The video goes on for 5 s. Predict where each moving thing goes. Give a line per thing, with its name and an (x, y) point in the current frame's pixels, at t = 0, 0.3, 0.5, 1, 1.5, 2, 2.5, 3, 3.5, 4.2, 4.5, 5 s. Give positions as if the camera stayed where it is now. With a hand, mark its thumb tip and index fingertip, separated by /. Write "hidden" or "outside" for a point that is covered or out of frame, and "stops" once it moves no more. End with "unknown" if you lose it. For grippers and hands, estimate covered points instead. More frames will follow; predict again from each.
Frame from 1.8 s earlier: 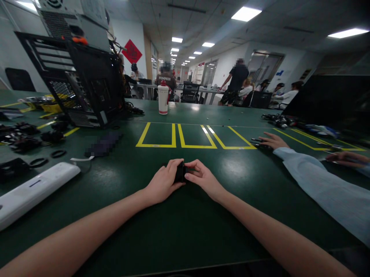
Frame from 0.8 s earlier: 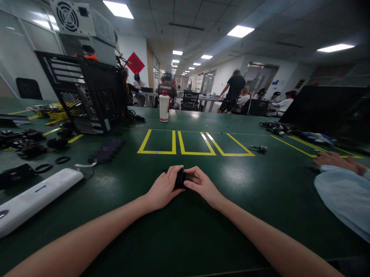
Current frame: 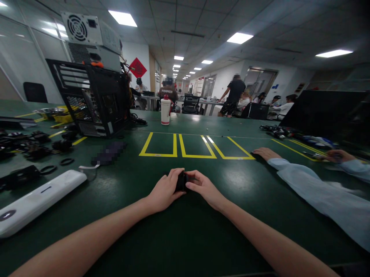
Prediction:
small black plastic device: (182, 182) (181, 182) (182, 181) (181, 182) (182, 181) (182, 180) (168, 256) (128, 239) (93, 224) (181, 169) (182, 170) (182, 173)
left hand: (183, 192)/(185, 170) (184, 192)/(185, 171) (184, 192)/(185, 171) (184, 192)/(185, 171) (182, 188)/(180, 168) (183, 189)/(182, 169) outside/(173, 238) unknown
right hand: (187, 185)/(185, 176) (187, 182)/(186, 177) (187, 183)/(185, 174) (187, 184)/(187, 176) (186, 195)/(185, 177) (190, 192)/(187, 176) outside/(165, 235) (168, 276)/(167, 235) (205, 230)/(199, 220) (187, 171)/(184, 166) stops

